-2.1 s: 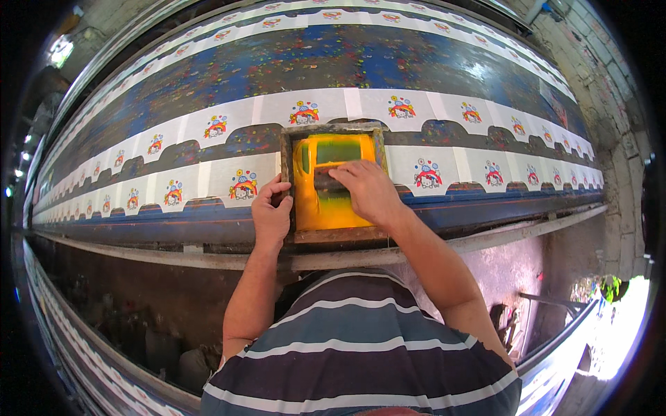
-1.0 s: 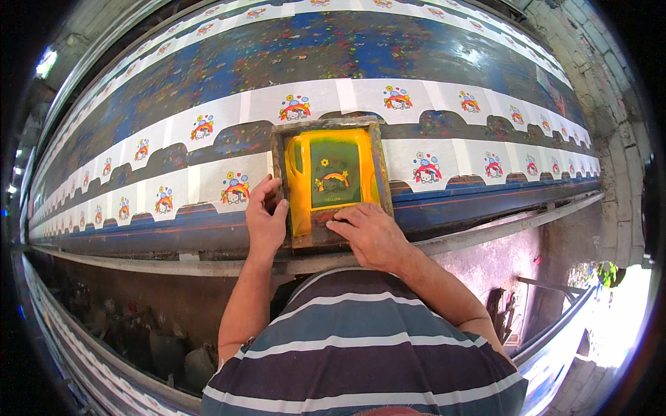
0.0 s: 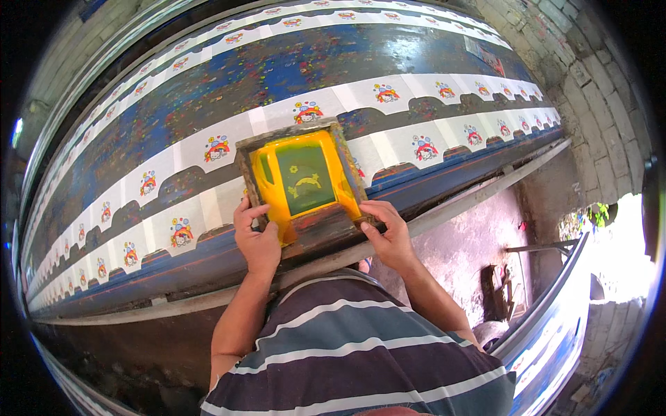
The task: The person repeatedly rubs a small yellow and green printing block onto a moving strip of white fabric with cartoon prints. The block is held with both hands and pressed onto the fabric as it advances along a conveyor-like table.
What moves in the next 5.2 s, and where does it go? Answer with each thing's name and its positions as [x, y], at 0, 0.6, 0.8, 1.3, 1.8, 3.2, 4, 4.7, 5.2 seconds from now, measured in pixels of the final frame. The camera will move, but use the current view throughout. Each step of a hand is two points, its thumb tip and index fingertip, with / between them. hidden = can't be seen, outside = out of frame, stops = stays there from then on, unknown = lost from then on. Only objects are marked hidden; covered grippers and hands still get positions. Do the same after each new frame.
wooden printing screen with yellow ink: [302, 184] [343, 176] [344, 177] [341, 177] [336, 177] [344, 180] [384, 159] [420, 152] [411, 154]
small brown squeegee: [317, 220] [355, 208] [357, 208] [360, 208] [360, 208] [358, 202] [398, 191] [432, 180] [438, 176]
left hand: [269, 223]/[264, 208] [304, 213]/[298, 197] [304, 213]/[300, 197] [307, 210]/[304, 197] [304, 211]/[298, 198] [307, 210]/[306, 198] [348, 199]/[348, 181] [386, 188]/[386, 172] [386, 187]/[385, 171]
right hand: [363, 226]/[362, 207] [404, 215]/[401, 196] [406, 212]/[405, 194] [381, 214]/[365, 202] [380, 218]/[363, 204] [380, 217]/[359, 201] [432, 194]/[432, 176] [465, 185]/[465, 169] [453, 192]/[446, 176]

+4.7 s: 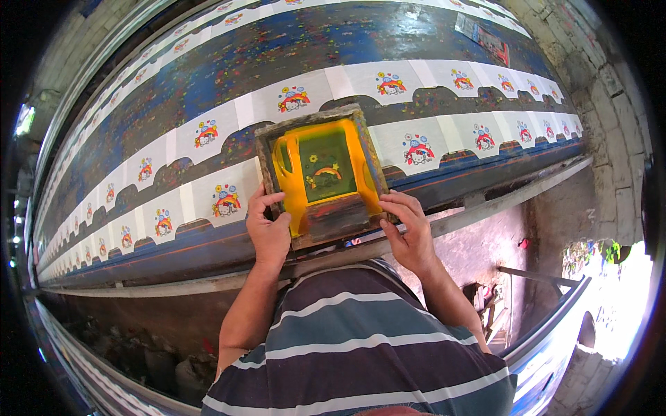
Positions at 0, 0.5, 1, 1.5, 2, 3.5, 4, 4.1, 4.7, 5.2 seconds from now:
wooden printing screen with yellow ink: [323, 175] [323, 173] [323, 177] [323, 177] [325, 180] [401, 150] [412, 152] [414, 152] [407, 154] [406, 155]
small brown squeegee: [335, 212] [332, 212] [333, 212] [334, 209] [314, 133] [410, 186] [419, 188] [420, 188] [428, 189] [427, 188]
left hand: [284, 214]/[281, 197] [285, 212]/[282, 196] [282, 200]/[271, 178] [278, 203]/[267, 179] [282, 205]/[271, 182] [357, 189]/[359, 170] [367, 194]/[366, 174] [368, 194]/[367, 174] [373, 195]/[375, 180] [373, 195]/[373, 181]
right hand: [383, 223]/[381, 203] [357, 232]/[338, 215] [355, 216]/[335, 202] [351, 226]/[330, 210] [333, 145]/[313, 131] [451, 197]/[453, 177] [466, 203]/[467, 184] [468, 204]/[469, 184] [451, 215]/[447, 197] [440, 207]/[429, 180]

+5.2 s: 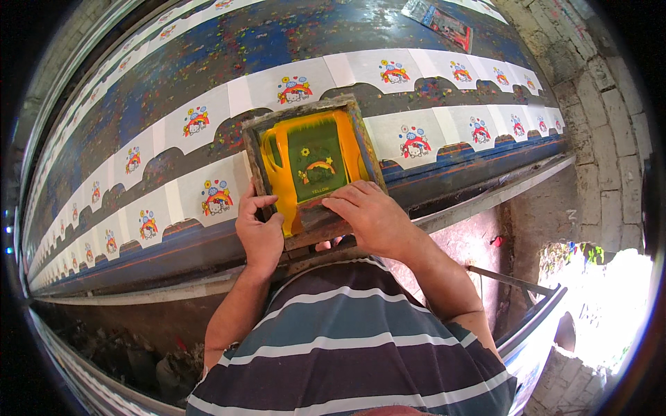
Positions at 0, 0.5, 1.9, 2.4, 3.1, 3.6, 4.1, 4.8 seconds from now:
wooden printing screen with yellow ink: [314, 168] [316, 172] [314, 170] [367, 151] [408, 146] [394, 145] [400, 147] [406, 154]
small brown squeegee: [326, 211] [332, 218] [326, 215] [378, 193] [414, 183] [426, 183] [427, 185] [406, 114]
left hand: [277, 215]/[273, 201] [279, 218]/[276, 205] [275, 214]/[268, 191] [320, 194]/[319, 174] [358, 186]/[353, 164] [359, 185]/[358, 167] [363, 185]/[365, 172] [373, 194]/[376, 183]
right hand: [344, 231]/[326, 203] [354, 238]/[335, 218] [351, 237]/[338, 218] [426, 209]/[428, 188] [461, 203]/[463, 185] [435, 201]/[427, 184] [442, 196]/[428, 182] [422, 124]/[407, 110]

